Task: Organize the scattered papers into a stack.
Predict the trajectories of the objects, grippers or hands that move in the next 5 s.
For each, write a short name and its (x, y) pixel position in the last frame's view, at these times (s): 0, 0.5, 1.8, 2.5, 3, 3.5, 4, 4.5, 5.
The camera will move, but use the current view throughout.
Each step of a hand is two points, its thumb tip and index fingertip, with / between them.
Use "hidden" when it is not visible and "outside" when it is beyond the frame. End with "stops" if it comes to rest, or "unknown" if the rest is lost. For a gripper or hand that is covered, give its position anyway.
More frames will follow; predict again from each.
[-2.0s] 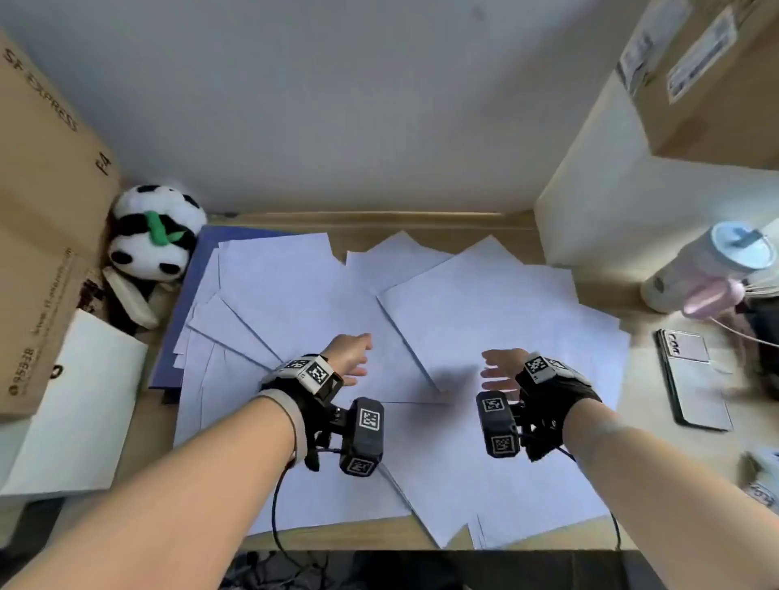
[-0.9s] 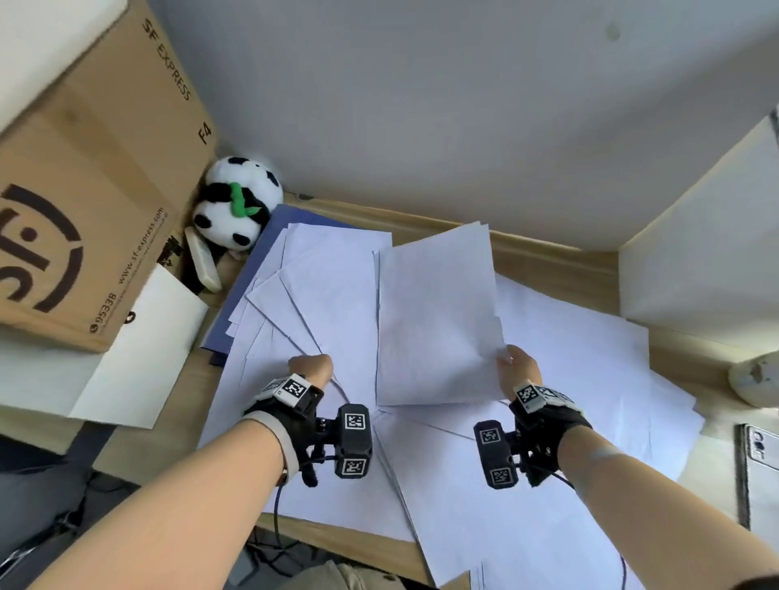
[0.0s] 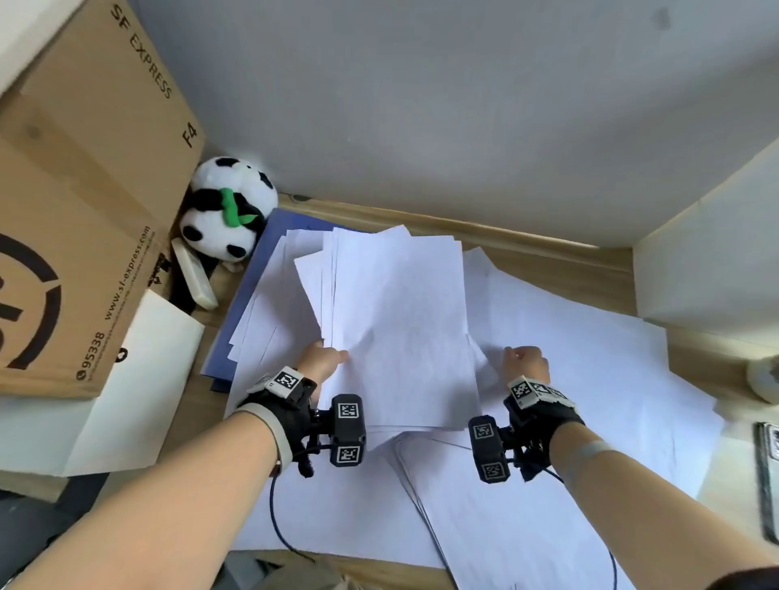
stack of white papers: (399, 331) (468, 353) (483, 409) (459, 407) (481, 376) (481, 391) (489, 374) (484, 372) (499, 380)
left hand: (343, 357)/(320, 348) (412, 363)/(399, 362) (427, 408)/(412, 400) (406, 415)/(392, 410) (425, 391)/(400, 392) (454, 402)/(421, 413) (442, 415)/(430, 418) (445, 408)/(439, 412) (471, 402)/(436, 398)
right hand: (507, 351)/(504, 358) (510, 400)/(504, 393) unknown

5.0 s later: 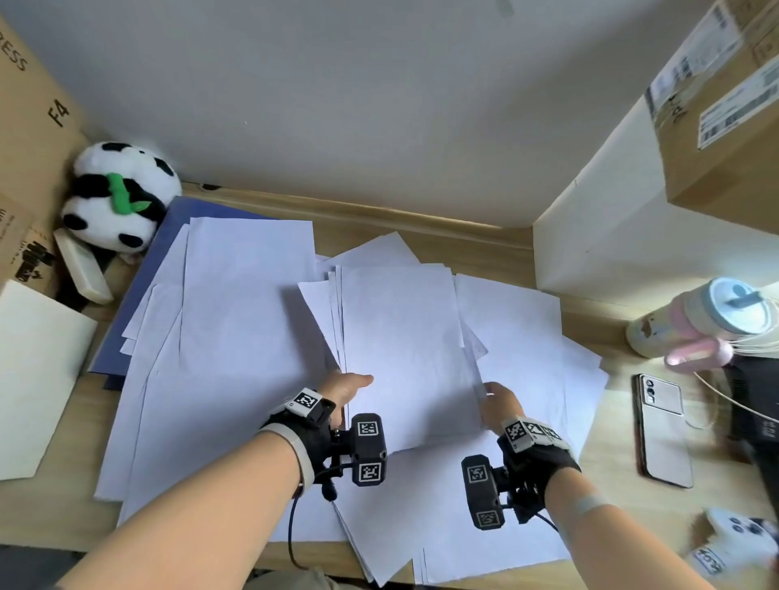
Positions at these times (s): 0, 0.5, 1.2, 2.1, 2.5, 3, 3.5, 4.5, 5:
stack of white papers: (404, 353) (435, 287) (432, 318) (431, 445) (466, 343) (447, 329) (435, 359) (392, 331) (288, 329)
left hand: (380, 377)/(352, 378) (371, 340)/(368, 326) (369, 320)/(370, 309) (368, 418)/(372, 409) (393, 365)/(402, 356) (349, 359)/(357, 343) (272, 389)/(278, 356) (205, 312)/(214, 305) (219, 305)/(192, 322)
right hand: (480, 397)/(470, 399) (467, 327)/(462, 329) (472, 343)/(468, 340) (489, 466)/(497, 486) (496, 379)/(491, 394) (473, 363)/(470, 360) (477, 384)/(474, 385) (433, 354)/(436, 349) (335, 330)/(343, 330)

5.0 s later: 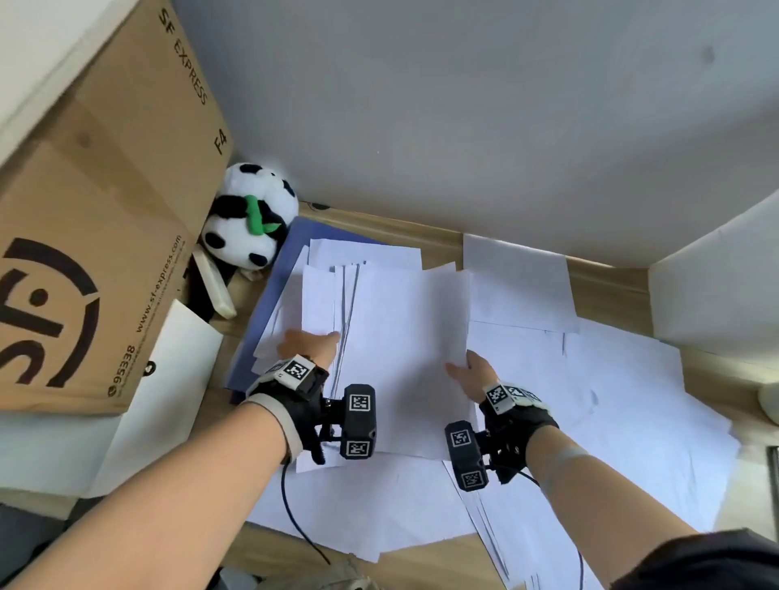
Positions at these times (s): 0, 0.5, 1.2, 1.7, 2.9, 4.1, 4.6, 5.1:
stack of white papers: (399, 359) (401, 359) (407, 370) (411, 383) (411, 378) (542, 356) (530, 368) (580, 377)
white paper sheet: (517, 283) (517, 283) (578, 323) (617, 385) hidden hidden hidden hidden
left hand: (338, 330)/(307, 343) (338, 351)/(326, 348) (342, 366)/(331, 362) (347, 382)/(339, 379) (383, 394)/(349, 392) (488, 370)/(475, 344) (479, 374)/(471, 354) (441, 379)/(443, 379)
right hand: (447, 365)/(450, 364) (570, 326)/(566, 339) (591, 407)/(574, 414) (586, 444)/(582, 450) (461, 400)/(464, 391) (571, 395)/(570, 374) (561, 403)/(559, 388) (620, 423)/(614, 423)

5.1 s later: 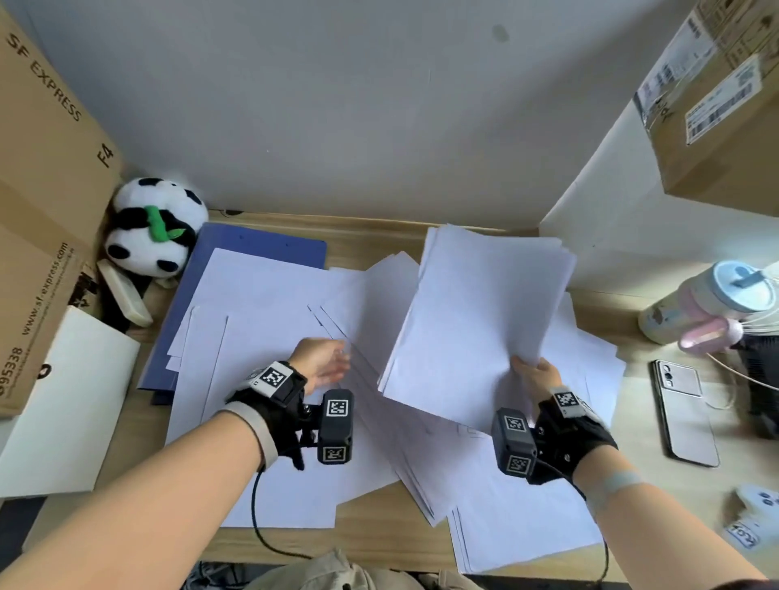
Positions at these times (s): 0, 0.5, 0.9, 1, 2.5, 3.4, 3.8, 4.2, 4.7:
stack of white papers: (477, 326) (480, 380) (482, 392) (491, 390) (494, 398) (465, 409) (464, 406) (467, 408) (462, 415)
thin bunch of white sheets: (371, 328) (382, 328) (382, 340) (370, 339) (401, 331) hidden hidden hidden hidden
white paper sheet: hidden hidden hidden hidden hidden (369, 364) (389, 326) (464, 219) hidden
left hand: (346, 345)/(349, 345) (363, 364)/(364, 365) (353, 355)/(364, 357) (329, 340)/(333, 339) (339, 329)/(347, 327) (348, 374)/(336, 375) (372, 318)/(372, 328) (415, 234)/(430, 222) (393, 351)/(403, 336)
right hand: (512, 358)/(511, 361) (529, 405)/(532, 405) (530, 409)/(532, 407) (540, 411)/(544, 410) (531, 425)/(529, 418) (524, 430)/(520, 424) (518, 430)/(519, 425) (515, 416)/(517, 427) (525, 410)/(517, 425)

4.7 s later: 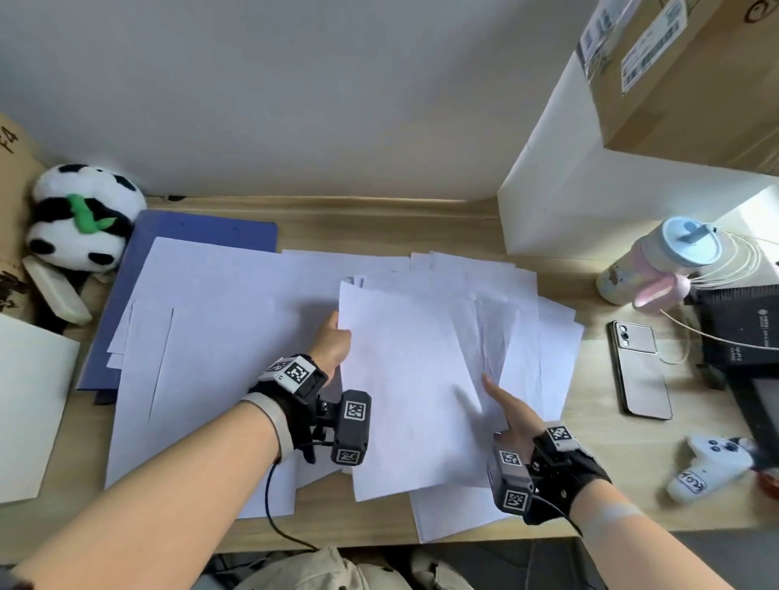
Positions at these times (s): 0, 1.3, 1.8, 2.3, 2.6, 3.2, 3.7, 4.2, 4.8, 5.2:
stack of white papers: (420, 389) (382, 374) (389, 406) (377, 382) (375, 382) (373, 382) (374, 396) (370, 371) (374, 346) (369, 274)
thin bunch of white sheets: (201, 377) (236, 383) (311, 269) hidden hidden hidden hidden hidden hidden hidden
thin bunch of white sheets: (213, 274) (213, 274) (213, 274) (213, 274) (213, 274) (224, 281) (316, 221) hidden hidden hidden
left hand: (346, 331)/(357, 314) (199, 375)/(197, 376) (255, 272)/(265, 266) (307, 377)/(310, 378) (223, 365)/(219, 368) (229, 320)/(231, 331) (278, 228)/(287, 214) (301, 366)/(298, 363) (315, 366)/(315, 357) (315, 309)/(311, 283)
right hand: (481, 379)/(478, 394) (436, 386)/(442, 378) (442, 376)/(445, 389) (422, 399)/(435, 401) (427, 394)/(439, 398) (427, 395)/(440, 398) (431, 386)/(442, 395) (447, 363)/(444, 388) (428, 367)/(424, 361) (414, 311)/(423, 290)

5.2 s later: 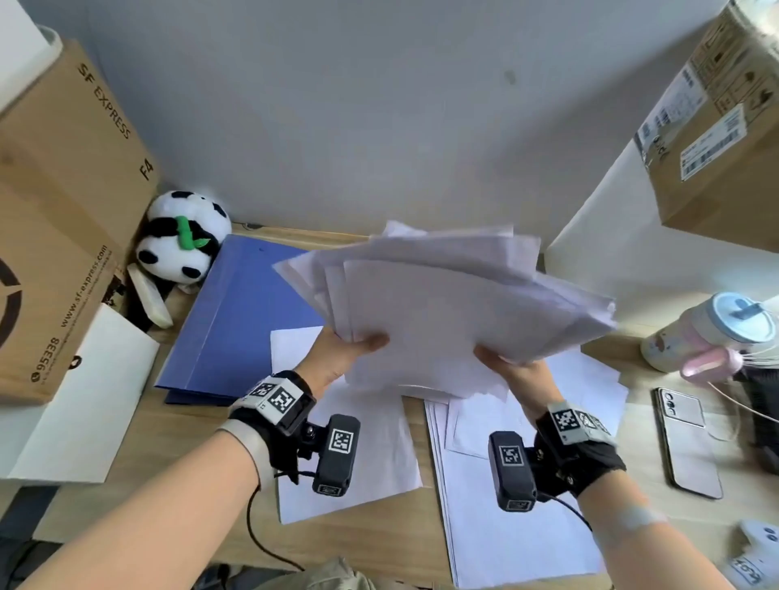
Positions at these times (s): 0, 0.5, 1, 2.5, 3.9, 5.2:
stack of white papers: (436, 314) (425, 327) (431, 333) (407, 309) (345, 410) (433, 346)
left hand: (385, 339)/(382, 316) (388, 348)/(380, 332) (398, 342)/(389, 319) (369, 297)/(362, 287) (301, 417)/(305, 413) (391, 344)/(387, 342)
right hand: (474, 353)/(484, 334) (467, 348)/(472, 341) (470, 337)/(474, 334) (451, 293)/(460, 275) (379, 405)/(403, 402) (472, 353)/(470, 378)

